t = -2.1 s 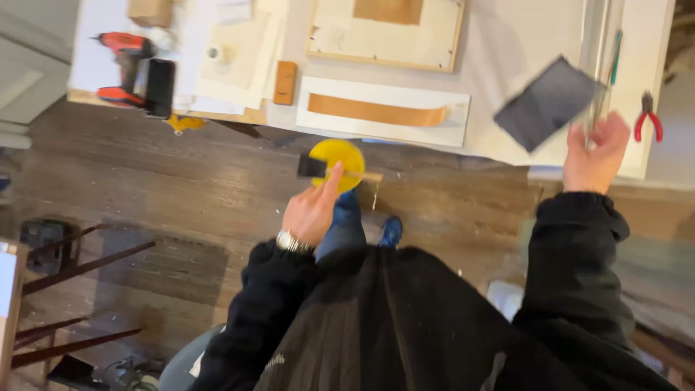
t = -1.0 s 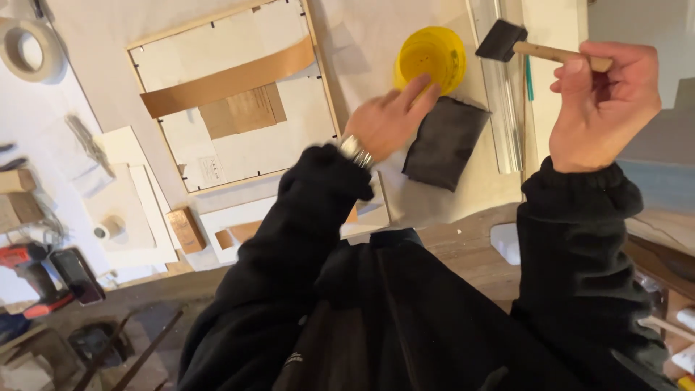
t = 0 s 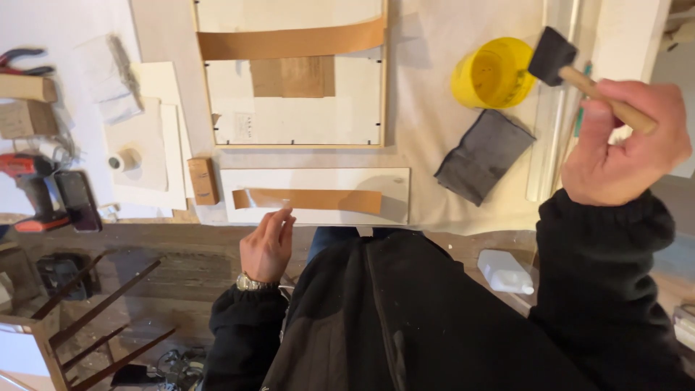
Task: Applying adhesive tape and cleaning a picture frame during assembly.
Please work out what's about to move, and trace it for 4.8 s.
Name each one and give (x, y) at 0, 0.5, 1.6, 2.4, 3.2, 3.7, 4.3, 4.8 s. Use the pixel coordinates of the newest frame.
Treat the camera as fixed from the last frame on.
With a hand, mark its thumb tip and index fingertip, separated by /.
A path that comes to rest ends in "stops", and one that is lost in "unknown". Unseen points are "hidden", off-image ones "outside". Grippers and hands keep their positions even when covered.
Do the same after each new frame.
foam brush with wooden handle: (586, 85) (444, 125) (326, 220) (233, 213) (350, 206) (212, 203) (361, 219) (323, 206)
left hand: (290, 218)/(287, 211) (188, 219)/(188, 204) (186, 220)/(200, 194) stops
right hand: (595, 104)/(607, 91) (481, 174)/(463, 178) (327, 223)/(334, 221) (236, 208)/(247, 215) (356, 202)/(364, 212) (210, 199)/(222, 206) (366, 220)/(370, 230) (328, 203)/(335, 215)

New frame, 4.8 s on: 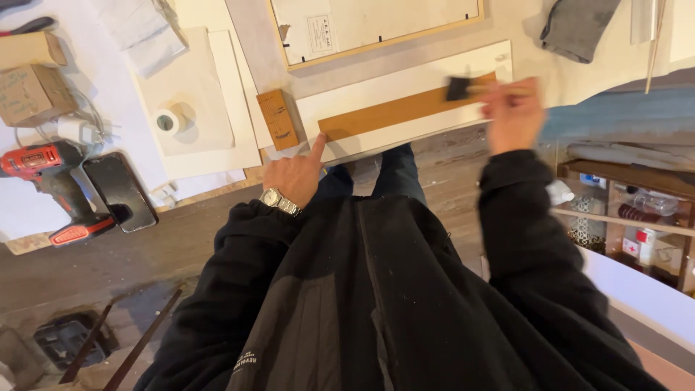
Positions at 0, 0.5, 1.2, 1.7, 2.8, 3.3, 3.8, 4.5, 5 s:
foam brush with wooden handle: (485, 89) (391, 114) (486, 102) (609, 93) outside outside outside (503, 53) (364, 123)
left hand: (321, 165)/(319, 133) (325, 161)/(319, 138) (322, 158)/(311, 146) (310, 132)/(289, 125) outside unknown
right hand: (495, 82)/(504, 92) (400, 107)/(407, 113) (498, 98)/(506, 103) (627, 101)/(632, 100) outside outside outside (497, 48)/(505, 32) (359, 139)/(363, 117)

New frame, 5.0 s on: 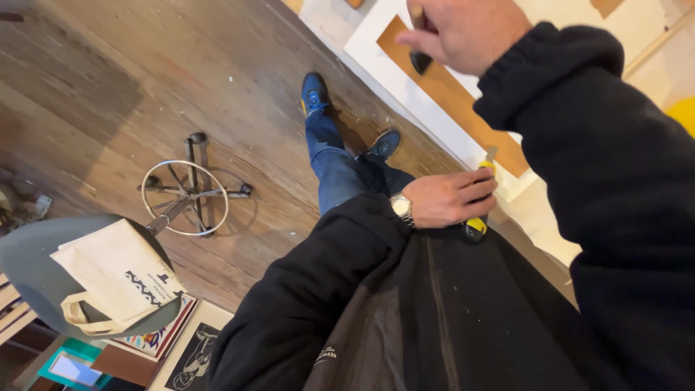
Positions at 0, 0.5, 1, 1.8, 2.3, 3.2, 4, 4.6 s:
foam brush with wooden handle: (419, 38) outside (433, 69) (441, 92) (433, 26) (687, 254) hidden hidden
brown paper tape strip: (452, 97) (452, 97) (452, 97) (452, 97) (452, 97) (452, 97) (452, 97) (535, 125)
left hand: (467, 209)/(489, 196) (468, 207)/(488, 194) (467, 207)/(490, 194) (469, 205)/(488, 192) (470, 201)/(497, 190) outside outside/(417, 1) (384, 33)/(397, 40)
right hand: (398, 43)/(425, 33) outside (418, 72)/(445, 59) (430, 95)/(446, 80) (433, 25)/(444, 16) (638, 283)/(649, 276) (617, 221)/(614, 220) (504, 200)/(507, 190)

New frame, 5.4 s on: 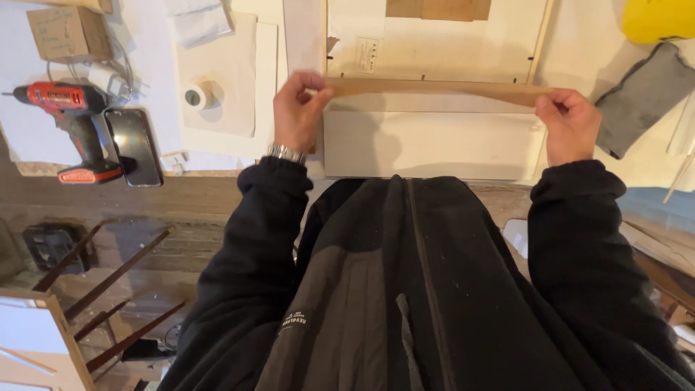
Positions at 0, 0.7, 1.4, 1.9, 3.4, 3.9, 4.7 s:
brown paper tape strip: (434, 89) (431, 62) (430, 61) (432, 62) (432, 64) (419, 65) (417, 67)
left hand: (330, 92)/(322, 82) (330, 66)/(309, 51) (332, 66)/(316, 52) (333, 74)/(327, 64) (448, 139)/(435, 78) (481, 146)/(485, 85) (485, 143)/(489, 84)
right hand: (542, 99)/(544, 97) (534, 65)/(536, 70) (532, 65)/(534, 68) (532, 64)/(534, 68) (532, 64)/(535, 67) (524, 68)/(528, 70) (522, 68)/(528, 69)

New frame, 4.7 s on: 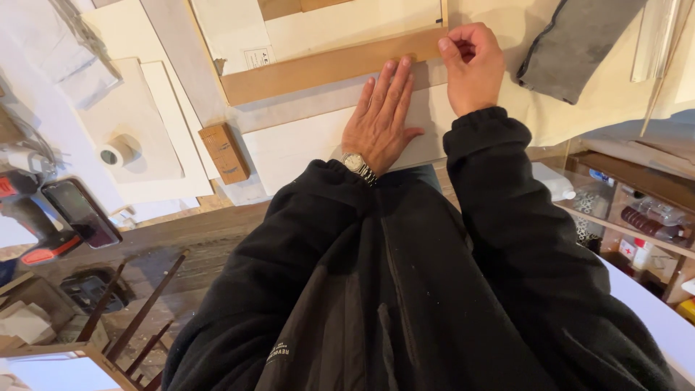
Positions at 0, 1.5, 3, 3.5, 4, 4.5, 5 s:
grey cloth: (576, 46) (576, 46) (576, 46) (576, 46) (564, 40) (482, 111) (427, 36)
brown paper tape strip: (335, 65) (320, 67) stops
left hand: (423, 134)/(406, 72) (181, 53)/(182, 62) (200, 47)/(203, 54) (202, 48)/(205, 59) (197, 50)/(201, 67) (206, 51)/(210, 65) (211, 49)/(214, 59)
right hand: (444, 41)/(451, 40) (414, 74)/(420, 75) (402, 65)/(406, 65) (438, 57)/(446, 53) (538, 97)/(551, 56) (499, 124)/(494, 106) (411, 47)/(428, 29)

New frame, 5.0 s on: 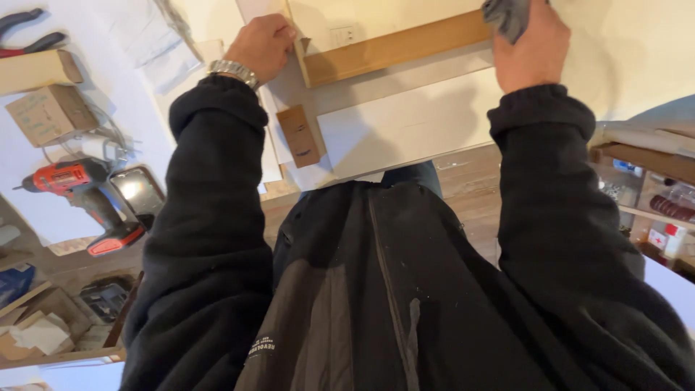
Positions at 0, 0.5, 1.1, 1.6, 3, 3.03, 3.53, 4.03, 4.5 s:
grey cloth: (508, 15) (429, 22) (494, 14) (538, 7) (328, 61) (335, 61) (506, 21) (327, 66) (645, 5)
right hand: (503, 24)/(524, 5) (423, 54)/(437, 30) (435, 37)/(449, 26) (525, 18)/outside (337, 82)/(335, 80) (343, 81)/(340, 79) (527, 42)/(523, 36) (327, 91)/(327, 88) (642, 43)/(678, 1)

